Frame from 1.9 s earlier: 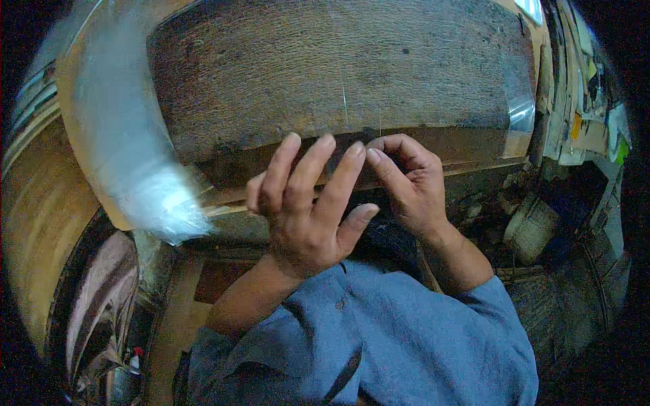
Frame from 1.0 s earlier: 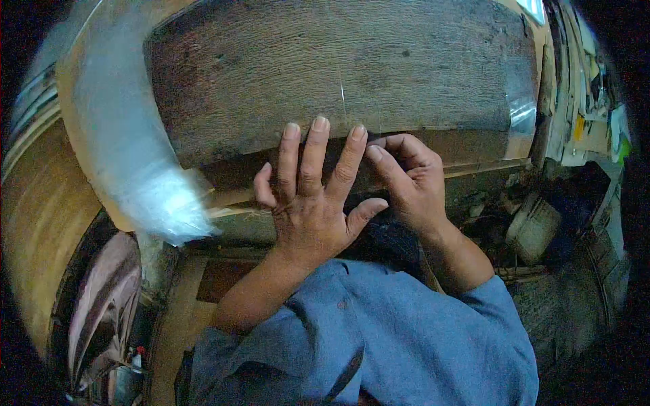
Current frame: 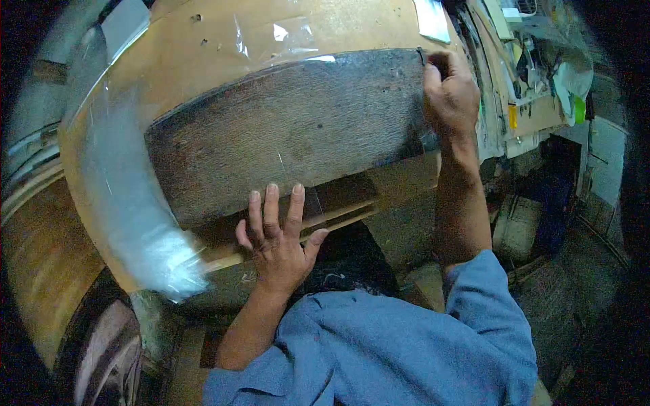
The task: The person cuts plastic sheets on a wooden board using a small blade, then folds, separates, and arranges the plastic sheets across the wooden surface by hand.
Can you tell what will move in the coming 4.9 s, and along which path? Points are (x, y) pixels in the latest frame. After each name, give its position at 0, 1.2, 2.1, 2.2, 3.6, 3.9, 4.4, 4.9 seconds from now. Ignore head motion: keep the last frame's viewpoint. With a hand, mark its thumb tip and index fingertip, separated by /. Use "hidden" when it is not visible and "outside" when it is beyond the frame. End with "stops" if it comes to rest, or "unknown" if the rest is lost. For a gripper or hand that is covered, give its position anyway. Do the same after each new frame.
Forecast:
small dark blade: (420, 56) (413, 53) (298, 183) (296, 182) (390, 61) stops
large clear plastic sheet: (279, 96) (279, 96) (279, 96) (279, 96) (279, 96) (279, 96) (269, 126) (274, 158)
small clear plastic piece: (304, 195) (303, 195) (300, 194) (299, 194) hidden hidden (305, 221) (315, 250)
left hand: (324, 229)/(298, 190) (320, 228)/(297, 191) (312, 226)/(294, 191) (312, 226)/(293, 191) (322, 254)/(298, 215) (309, 268)/(284, 234) (241, 235)/(281, 213) (262, 243)/(282, 238)
right hand: (431, 62)/(432, 55) (421, 56)/(421, 47) (313, 192)/(306, 179) (313, 191)/(307, 178) (400, 80)/(404, 71) (325, 215)/(327, 198) (315, 237)/(316, 245) (340, 234)/(321, 242)

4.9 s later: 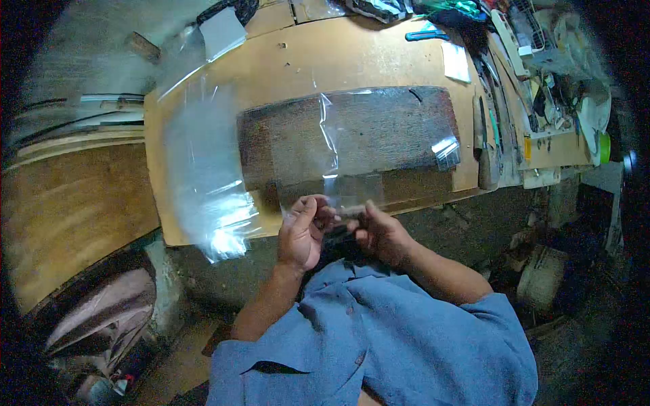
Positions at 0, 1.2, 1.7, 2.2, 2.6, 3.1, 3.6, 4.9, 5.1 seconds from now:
large clear plastic sheet: (327, 147) (343, 200) (343, 213) (334, 219) (336, 225) (328, 218) (329, 301) (320, 125) (324, 124)
left hand: (308, 199)/(322, 200) (330, 250)/(340, 255) (332, 259)/(340, 263) (295, 259)/(326, 272) (294, 266)/(328, 275) (297, 255)/(305, 260) (281, 345)/(287, 334) (301, 173)/(289, 143) (296, 166)/(287, 135)
right hand: (363, 208)/(349, 214) (406, 232)/(396, 229) (370, 257)/(368, 262) (389, 257)/(384, 265) (389, 259)/(386, 266) (398, 246)/(393, 256) (347, 243)/(311, 221) (366, 129)/(379, 114) (367, 136)/(380, 116)

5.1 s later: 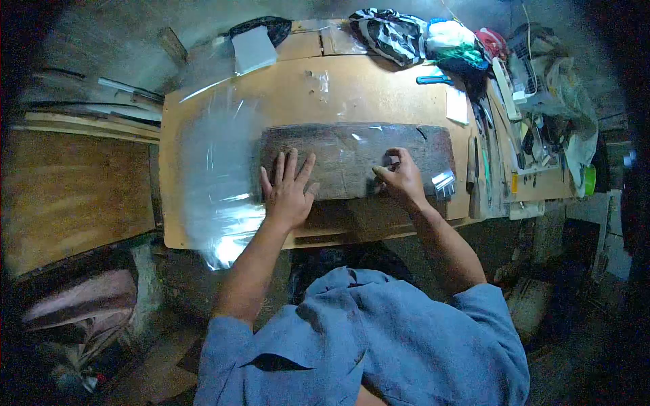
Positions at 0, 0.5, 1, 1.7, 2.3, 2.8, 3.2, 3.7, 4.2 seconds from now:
stack of small clear plastic pieces: (443, 183) (443, 183) (443, 183) (443, 179) (442, 181) (440, 196) (435, 212) (428, 214) (440, 185)
small clear plastic piece: hidden hidden hidden hidden hidden hidden hidden (414, 215) (391, 220)
left hand: (315, 185)/(311, 156) (311, 180)/(309, 150) (310, 183)/(311, 153) (322, 196)/(310, 163) (368, 227)/(356, 191) (398, 229)/(396, 214) (413, 203)/(426, 216) (403, 206)/(404, 204) (386, 218)/(387, 213)
right hand: (378, 165)/(391, 148) (381, 173)/(396, 153) (369, 193)/(373, 164) (447, 182)/(460, 169) (456, 175)/(458, 175) (454, 185)/(450, 185) (451, 202)/(445, 201) (448, 204)/(441, 204) (450, 175)/(455, 173)

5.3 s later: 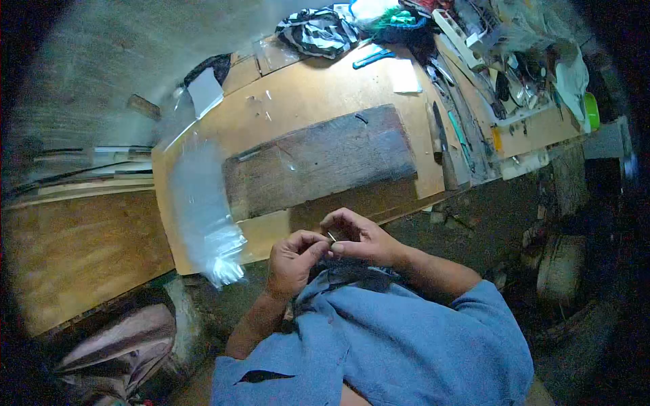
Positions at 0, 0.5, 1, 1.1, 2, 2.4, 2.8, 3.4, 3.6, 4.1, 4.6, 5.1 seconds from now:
small clear plastic piece: (331, 239) (319, 242) (289, 248) (285, 249) (278, 238) (291, 233) (295, 224) (295, 223) (289, 219) (292, 219) (297, 216) (301, 207)
left hand: (325, 243)/(327, 241) (312, 246)/(315, 244) (280, 246)/(284, 247) (274, 248)/(279, 250) (260, 230)/(271, 235) (283, 229)/(285, 230) (284, 222)/(287, 218) (279, 218)/(279, 217) (292, 229)/(288, 220) (284, 219)/(295, 222) (279, 223)/(274, 214) (311, 230)/(297, 203)
right hand: (333, 248)/(327, 231) (323, 245)/(321, 234) (298, 254)/(301, 251) (293, 252)/(296, 250) (289, 243)/(292, 246) (296, 236)/(299, 238) (304, 229)/(307, 228) (303, 231)/(305, 229) (304, 230)/(303, 221) (302, 226)/(307, 215) (306, 216)/(307, 220) (306, 211)/(307, 214)

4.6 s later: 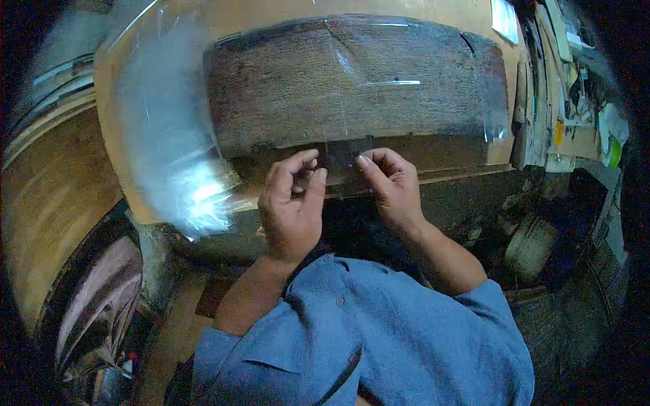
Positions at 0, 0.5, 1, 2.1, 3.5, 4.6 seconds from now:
small dark blade: (467, 43) (467, 43) (467, 43) (467, 43) (357, 127) (471, 48)
small clear plastic piece: (343, 155) (357, 145) (358, 144) (359, 143) (356, 145) (357, 153)
left hand: (321, 173)/(312, 155) (375, 189)/(357, 140) (375, 188)/(356, 139) (373, 187)/(357, 140) (365, 184)/(353, 139) (373, 191)/(351, 136)
right hand: (361, 160)/(358, 164) (363, 152)/(358, 154) (363, 151)/(359, 152) (480, 101)/(486, 92) (378, 138)/(374, 123) (480, 53)/(484, 48)

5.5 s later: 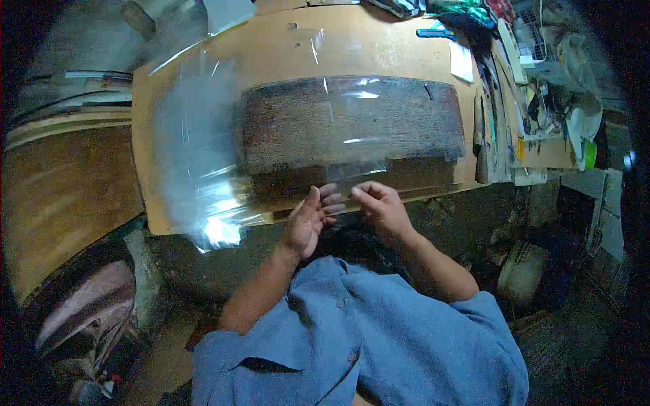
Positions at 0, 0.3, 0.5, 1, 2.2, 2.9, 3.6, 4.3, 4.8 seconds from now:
large clear plastic sheet: (335, 114) (335, 131) (329, 149) (325, 177) (307, 207) (311, 208) (316, 205) (316, 202) (319, 200)
small clear plastic piece: (345, 186) (340, 218) hidden hidden hidden hidden hidden hidden hidden
left hand: (311, 189)/(333, 187) (314, 183)/(338, 183) (315, 195)/(339, 200) (314, 233)/(328, 239) (280, 258)/(302, 271) (270, 247)/(310, 242) (277, 242)/(312, 231) (282, 243)/(317, 238) (284, 249)/(319, 239)
right hand: (355, 189)/(353, 192) (353, 221)/(347, 224) (365, 204)/(353, 210) (368, 226)/(359, 227) (326, 255)/(328, 259) (349, 245)/(341, 253) (352, 260)/(354, 245) (346, 254)/(346, 257) (352, 255)/(350, 258)

